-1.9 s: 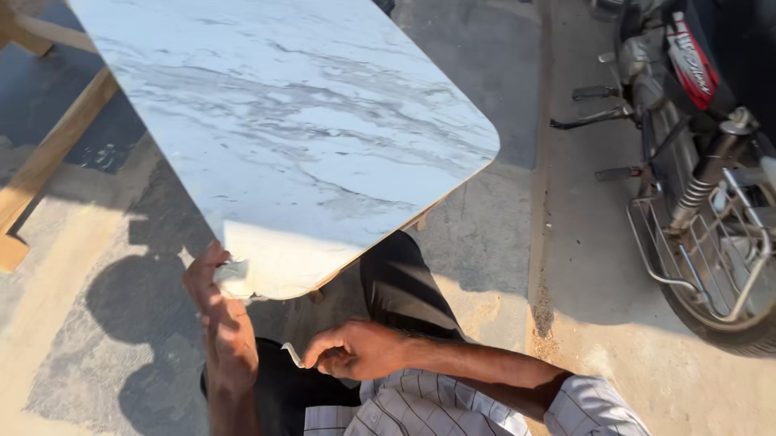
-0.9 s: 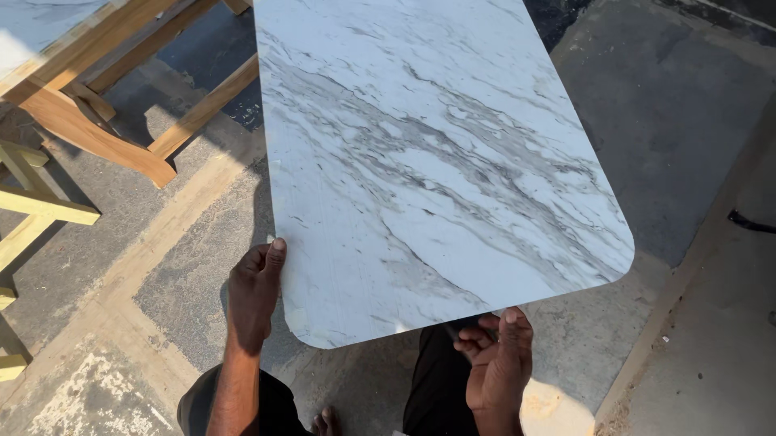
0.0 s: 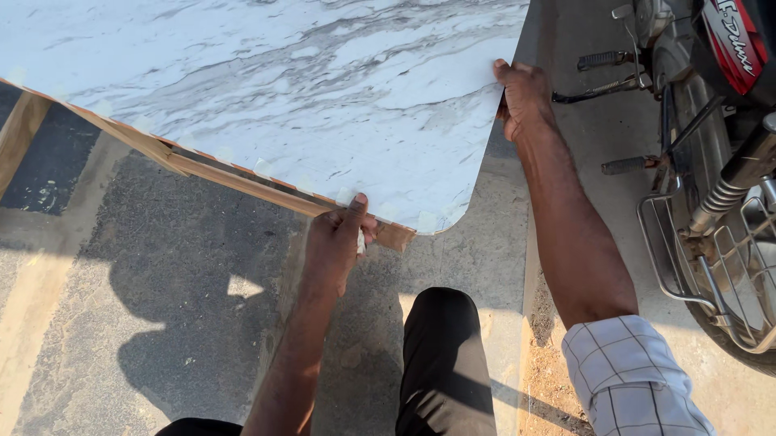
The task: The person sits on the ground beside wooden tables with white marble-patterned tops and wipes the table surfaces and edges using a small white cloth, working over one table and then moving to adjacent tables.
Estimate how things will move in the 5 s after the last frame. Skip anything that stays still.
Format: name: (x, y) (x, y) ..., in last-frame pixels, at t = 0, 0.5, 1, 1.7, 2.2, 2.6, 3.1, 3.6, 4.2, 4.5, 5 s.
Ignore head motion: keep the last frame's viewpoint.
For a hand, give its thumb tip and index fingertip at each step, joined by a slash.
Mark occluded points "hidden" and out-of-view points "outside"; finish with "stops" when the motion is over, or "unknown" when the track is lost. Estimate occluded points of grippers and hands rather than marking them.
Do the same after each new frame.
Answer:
small crumpled white wad: (359, 241) (309, 149) (330, 147) (334, 152) (322, 149) (376, 266) (327, 137) (336, 148) (333, 144) (315, 151) (320, 152)
left hand: (366, 199)/(374, 229) (327, 132)/(316, 135) (348, 114)/(344, 143) (343, 124)/(349, 135) (334, 153)/(349, 144) (390, 235)/(403, 225) (332, 129)/(334, 96) (334, 135)/(348, 103) (330, 141)/(349, 122) (292, 149)/(341, 118) (319, 107)/(332, 138)
right hand: (496, 62)/(492, 72) (467, 222)/(447, 198) (467, 211)/(458, 190) (472, 215)/(457, 198) (390, 305)/(381, 293) (442, 246)/(444, 220) (441, 223)/(423, 209) (446, 223)/(425, 211) (441, 275)/(428, 265) (351, 317)/(339, 288) (438, 208)/(427, 186)

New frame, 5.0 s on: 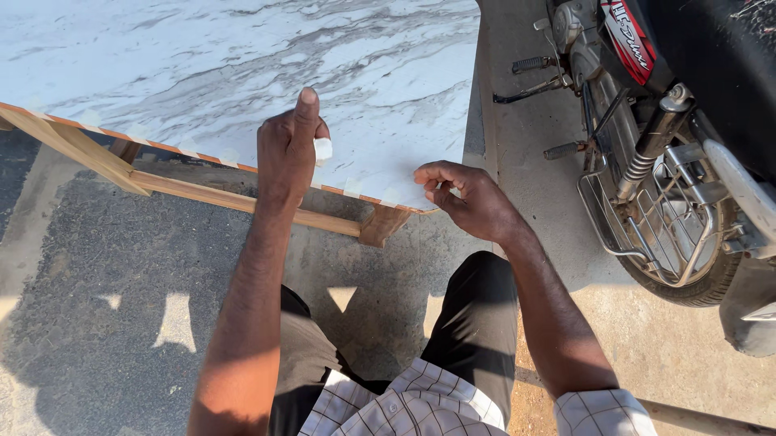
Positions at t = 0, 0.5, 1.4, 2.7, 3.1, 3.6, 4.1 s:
small crumpled white wad: (320, 149) (321, 131) (317, 125) (313, 154) (294, 239) (254, 112) (240, 119)
left hand: (320, 107)/(328, 136) (325, 94)/(329, 123) (327, 100)/(337, 95) (316, 128)/(326, 129) (323, 223)/(316, 200) (269, 107)/(281, 92) (258, 109)/(267, 99)
right hand: (429, 190)/(418, 172) (396, 198)/(387, 191) (402, 196)/(389, 177) (404, 232)/(383, 241) (321, 257)/(319, 232) (362, 202)/(345, 189) (366, 208)/(352, 203)

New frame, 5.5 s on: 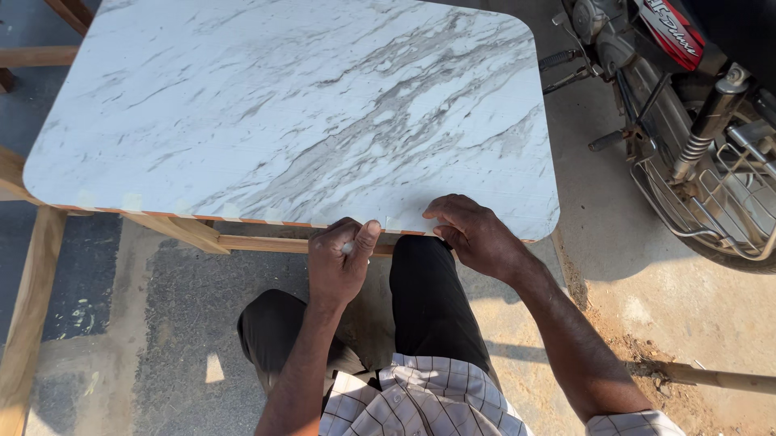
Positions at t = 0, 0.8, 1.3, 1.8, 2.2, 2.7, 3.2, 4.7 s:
small crumpled white wad: (348, 247) hidden hidden hidden (337, 176) (344, 272) (330, 191) (330, 268)
left hand: (378, 226)/(364, 255) (353, 147)/(360, 144) (355, 149)/(362, 150) (357, 147)/(363, 148) (347, 149)/(360, 154) (359, 294)/(362, 237) (333, 159)/(336, 161) (346, 252)/(345, 231)
right hand: (438, 234)/(430, 219) (448, 214)/(437, 212) (453, 225)/(433, 206) (450, 227)/(439, 205) (449, 235)/(438, 220) (378, 324)/(364, 308) (400, 213)/(386, 209) (388, 224)/(380, 207)

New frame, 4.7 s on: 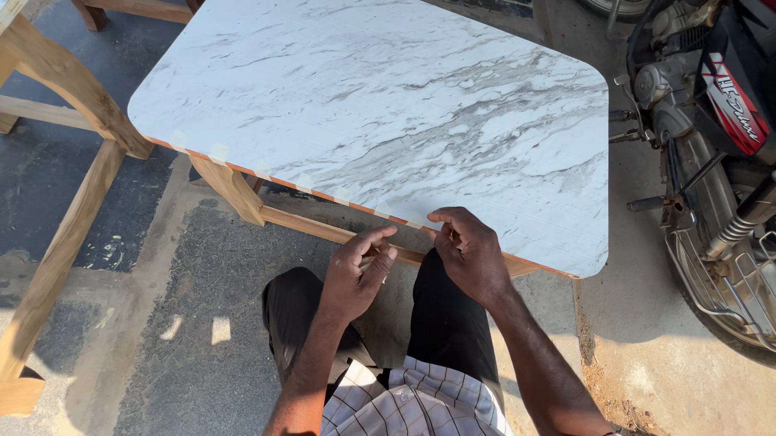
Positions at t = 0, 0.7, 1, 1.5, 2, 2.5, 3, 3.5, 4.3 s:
small crumpled white wad: (375, 263) (352, 162) (355, 165) (330, 163) (343, 285) (311, 148) hidden hidden (310, 142)
left hand: (394, 251)/(396, 231) (355, 133)/(360, 137) (357, 134)/(362, 136) (306, 148)/(331, 118) (347, 260)/(351, 252) (326, 117)/(337, 149) (314, 112)/(331, 134) (316, 117)/(331, 138) (321, 129)/(330, 126)
right hand: (437, 234)/(432, 217) (419, 227)/(412, 217) (430, 224)/(414, 215) (430, 249)/(415, 243) (364, 281)/(356, 265) (392, 201)/(381, 194) (400, 204)/(385, 195) (394, 214)/(385, 195) (397, 213)/(403, 191)

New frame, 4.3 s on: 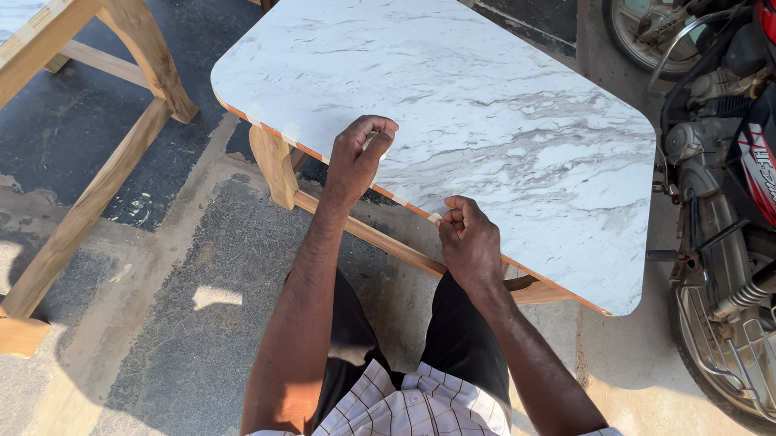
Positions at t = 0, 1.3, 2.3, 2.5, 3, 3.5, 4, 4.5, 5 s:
small crumpled white wad: (375, 143) hidden hidden hidden hidden hidden hidden hidden (310, 200)
left hand: (389, 132)/(395, 131) (399, 216)/(395, 203) (382, 197)/(388, 183) (382, 198)/(389, 185) (379, 195)/(385, 182) (377, 197)/(385, 183) (380, 196)/(386, 183) (394, 235)/(396, 226) (315, 149)/(315, 182)
right hand: (440, 225)/(448, 205) (437, 247)/(459, 229) (429, 227)/(439, 215) (424, 252)/(431, 241) (434, 230)/(427, 222) (422, 234)/(424, 228) (423, 230)/(428, 230) (385, 277)/(389, 264) (560, 295)/(580, 263)

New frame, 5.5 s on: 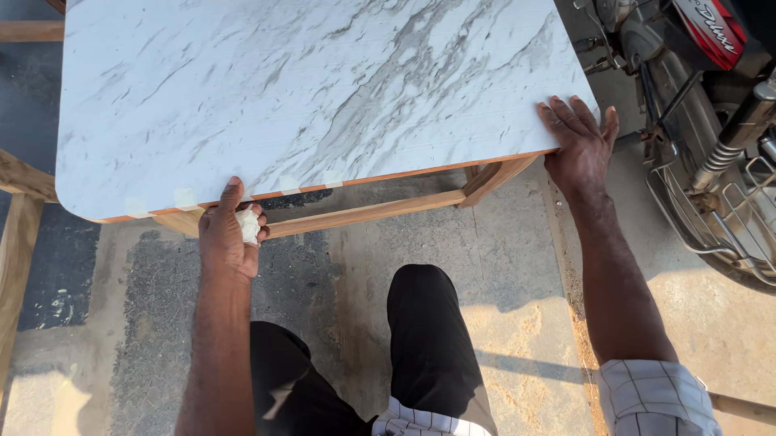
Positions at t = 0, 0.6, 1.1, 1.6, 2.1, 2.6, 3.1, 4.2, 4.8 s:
wooden table with white marble-patterned top: (309, 75) (318, 59) stops
small crumpled white wad: (247, 225) (218, 162) (212, 169) (208, 173) (217, 172) (224, 184) (273, 276) (280, 252) (234, 250)
left hand: (237, 181)/(249, 197) (203, 115)/(239, 146) (166, 122)/(233, 151) (166, 128)/(225, 153) (182, 132)/(235, 144) (227, 193)/(232, 162) (273, 277)/(287, 262) (253, 249)/(280, 236) (242, 233)/(249, 218)
right hand: (541, 140)/(540, 115) (350, 187)/(334, 164) (345, 184)/(327, 169) (357, 174)/(337, 170) (368, 180)/(343, 165) (370, 198)/(356, 198) (368, 195)/(361, 197) (291, 254)/(304, 226) (309, 196)/(290, 166)

